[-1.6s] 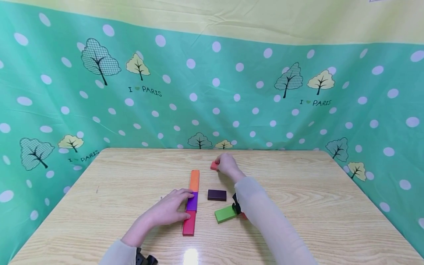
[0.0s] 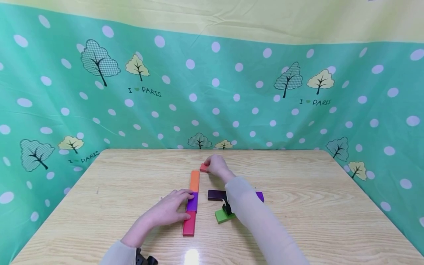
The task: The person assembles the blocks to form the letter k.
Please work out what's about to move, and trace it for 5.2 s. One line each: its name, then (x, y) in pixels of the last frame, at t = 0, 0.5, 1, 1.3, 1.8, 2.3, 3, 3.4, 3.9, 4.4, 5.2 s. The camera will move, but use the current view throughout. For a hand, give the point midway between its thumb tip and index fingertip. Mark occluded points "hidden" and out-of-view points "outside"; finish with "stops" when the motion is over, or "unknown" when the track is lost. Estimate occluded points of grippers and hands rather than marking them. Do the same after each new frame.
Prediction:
small coral square block: (204, 168) (201, 168) (201, 168) (199, 168) (197, 168) stops
right hand: (203, 168) (199, 168) (198, 168) (197, 168) (195, 167) (195, 166) (197, 169) (196, 170) (198, 171) (201, 183) (205, 193)

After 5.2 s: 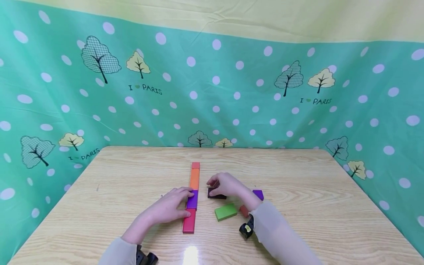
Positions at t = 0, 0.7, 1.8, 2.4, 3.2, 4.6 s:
dark brown rectangular block: (217, 194) (217, 192) (213, 194) (210, 193) stops

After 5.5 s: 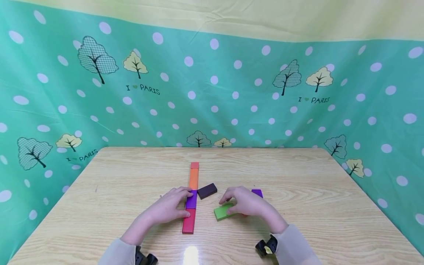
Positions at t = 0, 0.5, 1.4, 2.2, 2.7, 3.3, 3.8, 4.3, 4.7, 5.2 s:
green rectangular block: (225, 211) (225, 212) (221, 210) (217, 209) (214, 208) (210, 207) stops
right hand: (221, 211) (221, 213) (217, 211) (213, 210) (209, 210) (206, 208) stops

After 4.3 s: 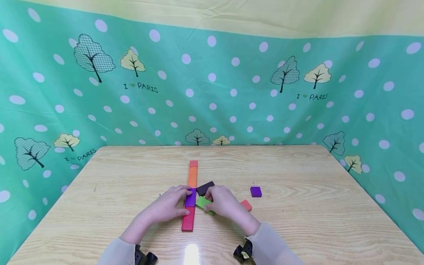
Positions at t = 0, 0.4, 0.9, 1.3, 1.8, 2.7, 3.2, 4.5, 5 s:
right hand: (202, 206) (201, 206) (203, 204) (219, 197) (237, 192) (258, 194) (259, 194) (254, 192) (251, 192)

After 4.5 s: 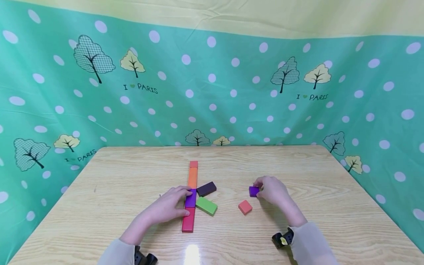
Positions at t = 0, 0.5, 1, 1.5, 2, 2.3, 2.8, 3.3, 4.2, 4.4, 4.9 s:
small purple square block: (254, 191) (252, 191) (249, 190) (247, 190) (246, 189) (244, 189) (240, 189) (236, 188) (231, 186) (229, 185) (226, 185)
right hand: (254, 193) (251, 192) (249, 192) (246, 192) (245, 191) (243, 191) (238, 191) (235, 189) (229, 187) (228, 187) (224, 186)

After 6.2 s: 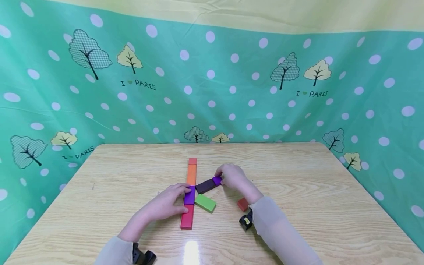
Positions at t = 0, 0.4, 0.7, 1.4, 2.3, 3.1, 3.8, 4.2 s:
right hand: (215, 181) (215, 180) (215, 179) (224, 183) (233, 201) (237, 207) (240, 207) (242, 207)

